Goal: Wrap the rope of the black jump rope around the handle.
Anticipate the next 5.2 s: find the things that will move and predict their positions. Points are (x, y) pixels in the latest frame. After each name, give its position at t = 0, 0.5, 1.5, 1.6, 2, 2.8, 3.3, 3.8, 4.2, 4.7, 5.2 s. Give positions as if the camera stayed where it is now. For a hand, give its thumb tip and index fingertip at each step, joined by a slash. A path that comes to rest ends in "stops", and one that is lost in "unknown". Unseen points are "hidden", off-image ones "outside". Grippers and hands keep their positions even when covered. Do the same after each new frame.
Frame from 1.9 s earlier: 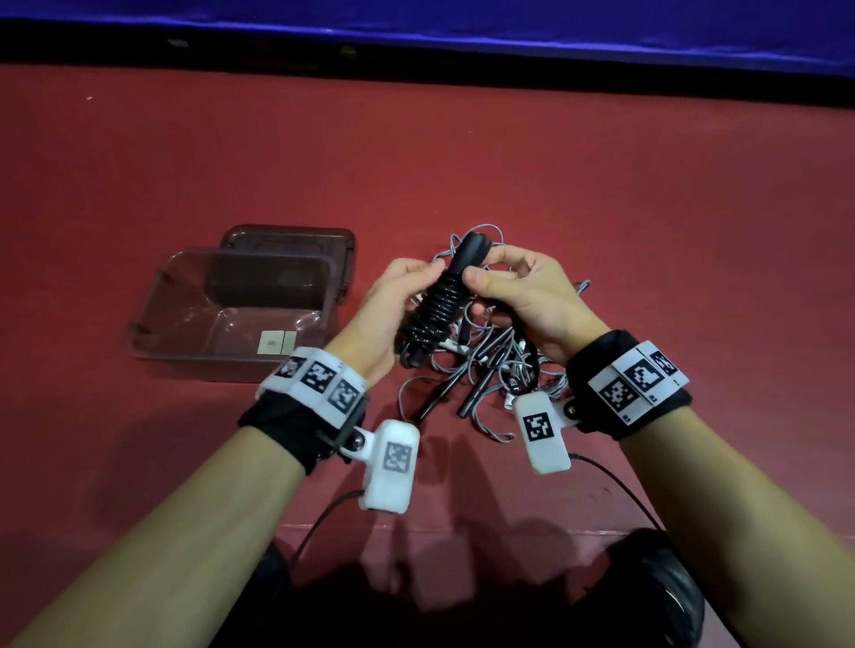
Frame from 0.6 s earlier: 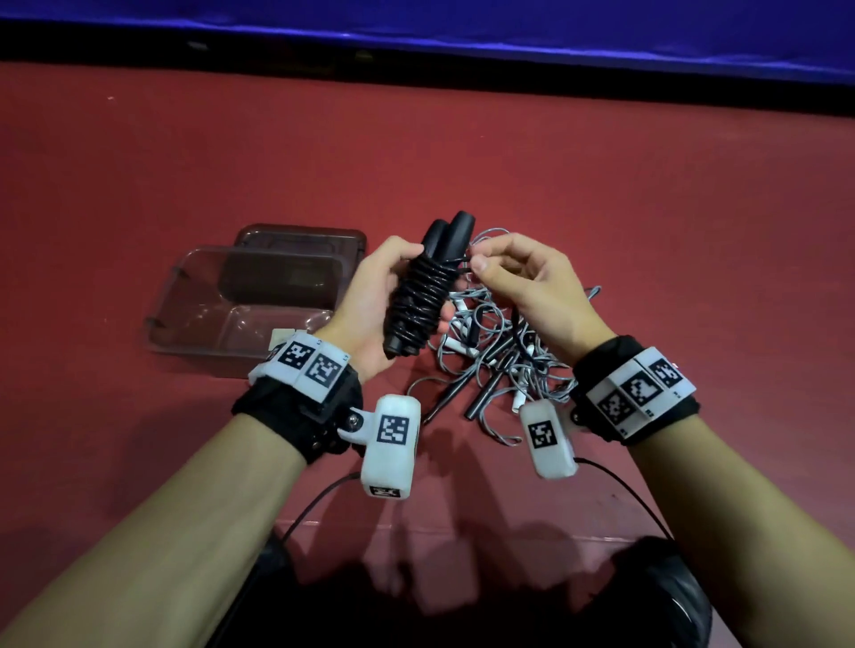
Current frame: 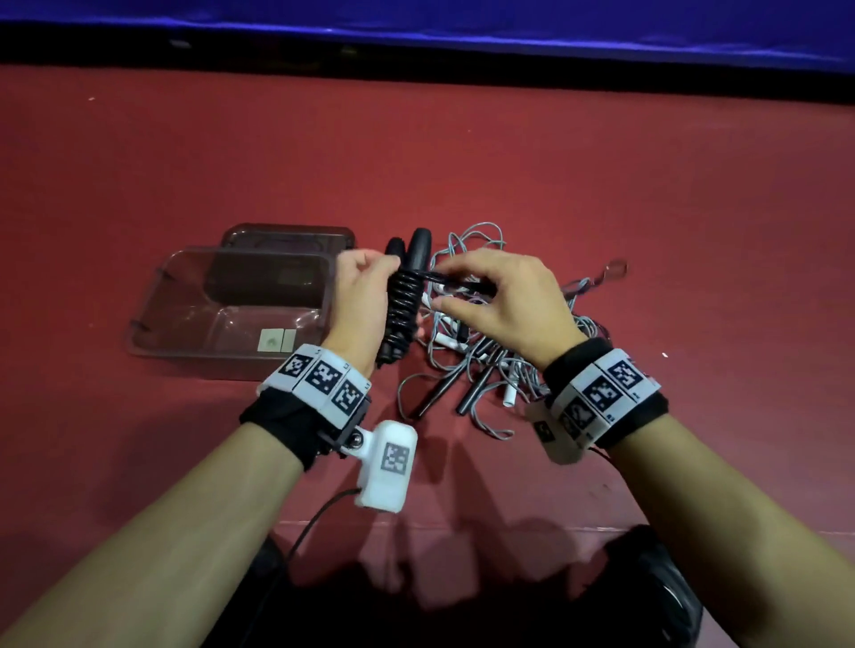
black jump rope: (403, 297) (416, 305) (414, 288) (418, 283) (417, 281) (418, 290) (414, 282) (448, 278) (427, 292) (421, 310) (437, 280)
left hand: (398, 257)/(385, 256) (423, 267)/(437, 283) (410, 252)/(415, 269) (413, 245)/(412, 261) (421, 247)/(405, 254) (416, 253)/(429, 271) (410, 241)/(436, 258) (455, 263)/(442, 264) (426, 262)/(435, 275) (424, 267)/(457, 293) (437, 259)/(440, 248)
right hand: (438, 292)/(440, 273) (451, 287)/(447, 284) (450, 270)/(453, 262) (458, 263)/(456, 260) (437, 288)/(462, 303) (458, 279)/(480, 271) (461, 253)/(463, 277) (451, 254)/(481, 271) (456, 271)/(444, 271) (452, 274)/(435, 262) (456, 255)/(471, 269)

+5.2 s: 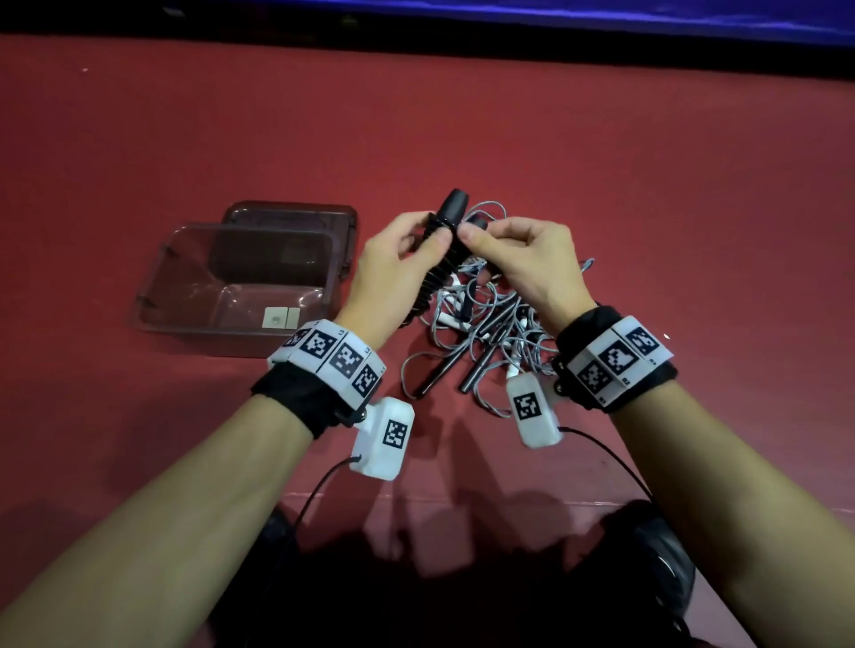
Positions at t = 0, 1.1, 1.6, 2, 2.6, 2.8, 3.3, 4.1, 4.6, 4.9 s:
black jump rope: (442, 257) (448, 283) (436, 292) (418, 286) (421, 301) (421, 299) (417, 318) (420, 307) (422, 317) (418, 326)
left hand: (442, 235)/(445, 223) (460, 237)/(449, 220) (438, 240)/(435, 237) (407, 226)/(407, 235) (431, 237)/(424, 249) (422, 239)/(416, 250) (435, 257)/(427, 271) (421, 249)/(419, 258) (427, 248)/(423, 271) (431, 256)/(423, 286)
right hand: (462, 231)/(477, 246) (450, 228)/(460, 267) (448, 230)/(453, 262) (427, 258)/(433, 245) (434, 275)/(445, 271) (430, 271)/(438, 263) (437, 283)/(447, 288) (447, 264)/(436, 255) (446, 275)/(441, 263) (434, 287)/(444, 290)

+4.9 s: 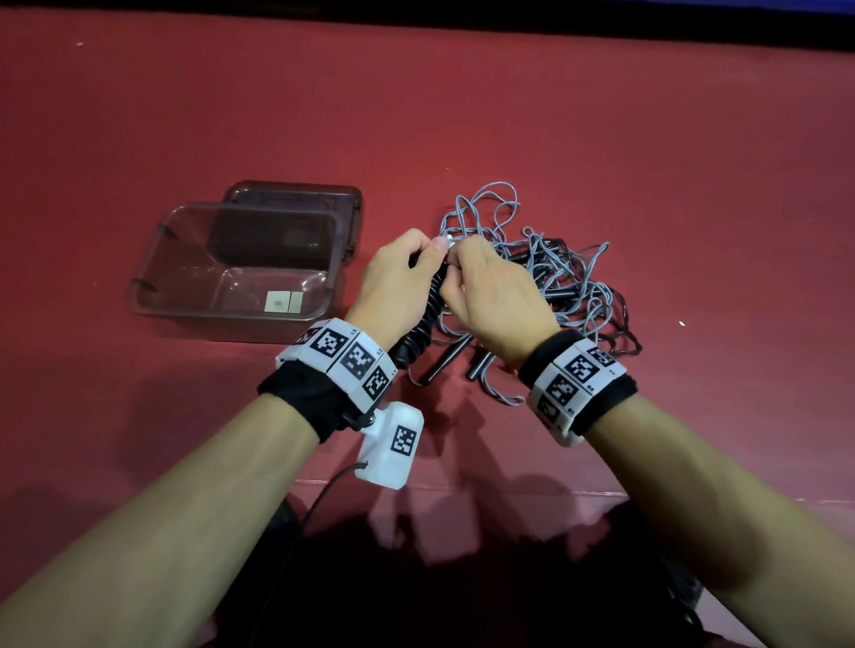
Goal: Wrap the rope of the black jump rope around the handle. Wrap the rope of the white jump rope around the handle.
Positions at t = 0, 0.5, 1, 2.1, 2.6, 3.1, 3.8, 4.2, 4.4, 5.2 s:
black jump rope: (426, 310) (421, 286) (431, 279) (422, 284) (418, 303) (423, 316) (488, 269) (601, 227) (648, 233) (696, 288)
left hand: (441, 237)/(432, 268) (411, 214)/(410, 248) (425, 221)/(421, 242) (457, 233)/(444, 251) (446, 240)/(442, 271) (451, 258)/(457, 298) (473, 298)/(489, 252) (586, 218)/(579, 218) (666, 221)/(643, 222) (606, 198)/(622, 202)
right hand: (444, 269)/(454, 273) (440, 255)/(446, 276) (436, 247)/(440, 253) (445, 265)/(441, 261) (443, 278)/(436, 277) (451, 290)/(449, 290) (505, 205)/(473, 254) (611, 231)/(617, 216) (656, 242)/(674, 225) (659, 244)/(655, 234)

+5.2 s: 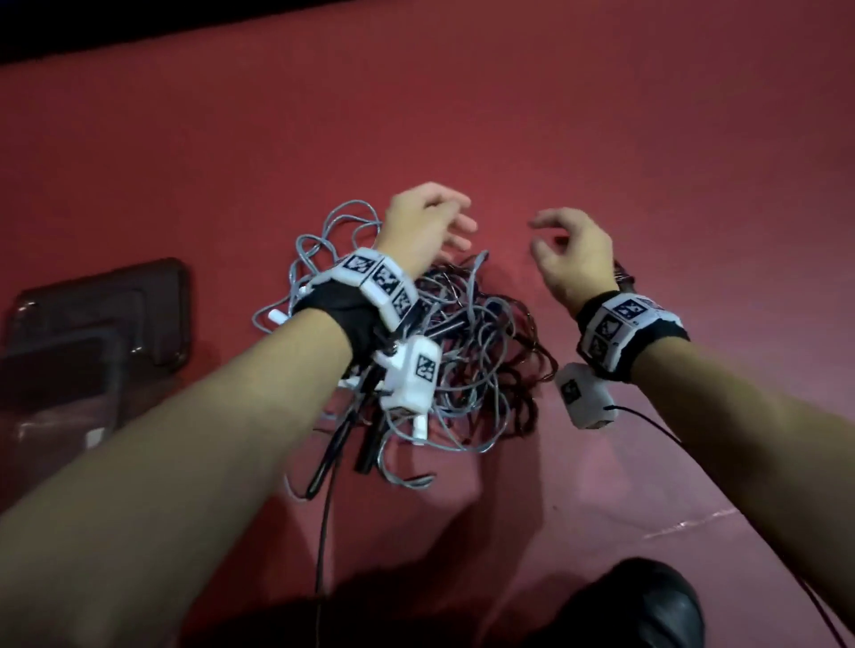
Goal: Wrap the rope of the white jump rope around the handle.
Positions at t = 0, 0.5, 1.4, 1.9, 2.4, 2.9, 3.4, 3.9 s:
white jump rope with grey cord: (297, 297) (297, 297) (294, 359) (292, 371) (311, 371) (316, 396) (246, 352) (241, 353)
left hand: (451, 209)/(470, 211) (323, 378)/(319, 363) (282, 433)/(274, 428) (246, 404)/(256, 386) (305, 413)/(306, 370) (301, 414)/(309, 375) (227, 378)/(231, 380) (242, 391)/(250, 400)
right hand: (538, 241)/(530, 229) (354, 347)/(365, 322) (340, 356)/(392, 363) (302, 404)/(296, 399) (325, 404)/(359, 393) (333, 404)/(337, 397) (334, 412)/(361, 410) (211, 315)/(215, 286)

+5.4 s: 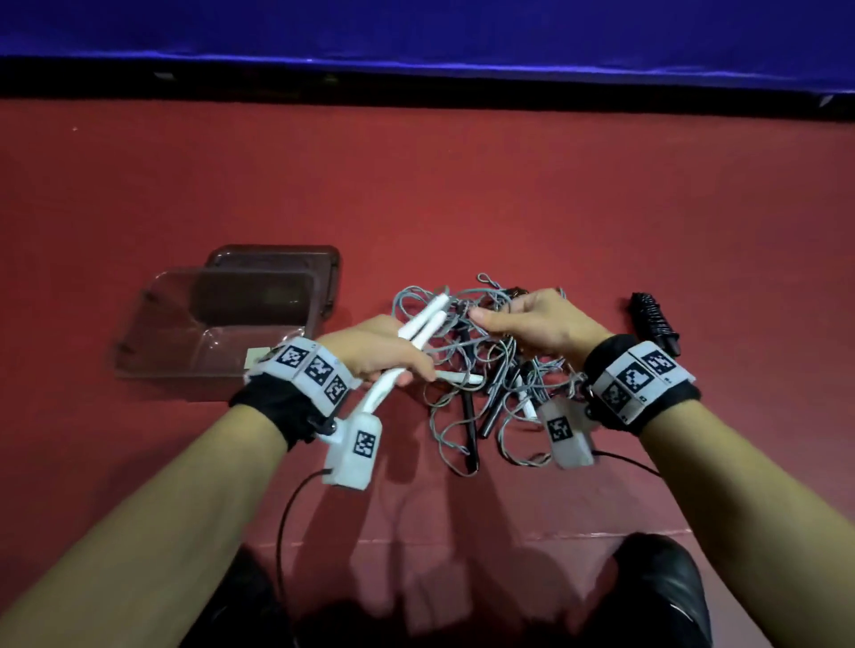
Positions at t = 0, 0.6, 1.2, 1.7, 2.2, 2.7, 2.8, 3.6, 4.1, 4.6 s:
white jump rope with grey cord: (410, 342) (424, 356) (349, 279) (399, 307) (356, 238) (416, 324) (409, 299) (437, 350) (408, 324) (387, 342)
left hand: (433, 375)/(419, 374) (419, 385)/(449, 365) (374, 294)/(371, 277) (431, 297)/(432, 318) (390, 176)/(414, 202) (460, 296)/(458, 317) (444, 256)/(450, 277) (489, 342)/(483, 357) (422, 346)/(404, 352) (432, 345)/(425, 345)
right hand: (466, 310)/(503, 333) (456, 322)/(465, 344) (462, 361)/(504, 364) (536, 227)/(484, 264) (423, 306)/(421, 317) (506, 245)/(474, 263) (467, 284)/(462, 283) (487, 269)/(474, 246) (487, 285)/(523, 267) (450, 324)/(453, 318)

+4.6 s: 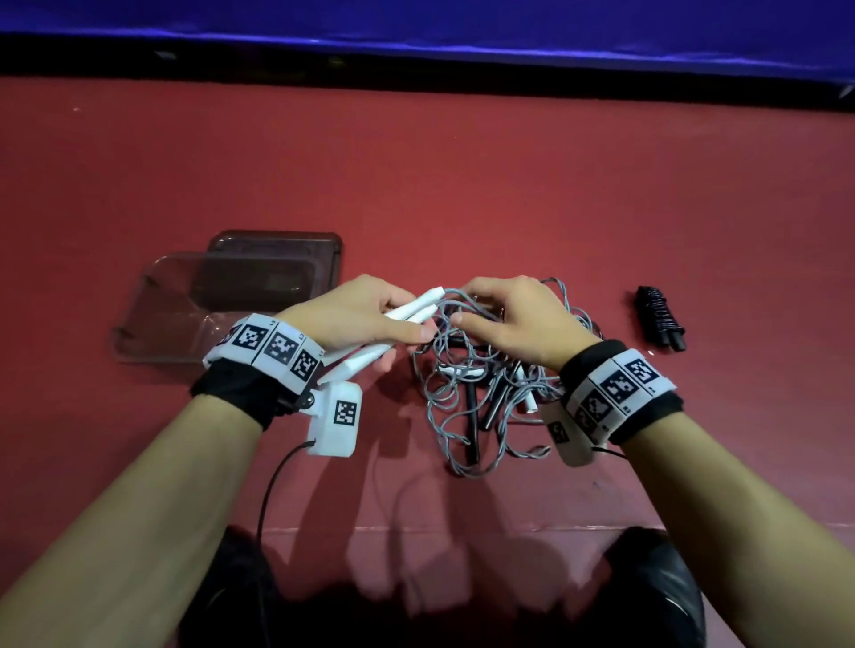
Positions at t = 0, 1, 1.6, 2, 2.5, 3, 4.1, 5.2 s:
white jump rope with grey cord: (387, 331) (314, 270) (397, 328) (410, 333) (423, 335) (428, 303) (405, 341) (401, 327)
left hand: (433, 336)/(426, 335) (328, 232)/(335, 241) (445, 294)/(442, 303) (447, 298)/(457, 296) (450, 313)/(463, 319) (445, 275)/(434, 277) (422, 326)/(413, 323) (416, 311)/(418, 316)
right hand: (452, 315)/(455, 309) (497, 296)/(496, 328) (467, 280)/(454, 279) (470, 283)/(463, 267) (484, 279)/(483, 278) (502, 271)/(491, 249) (456, 339)/(472, 363) (454, 329)/(458, 354)

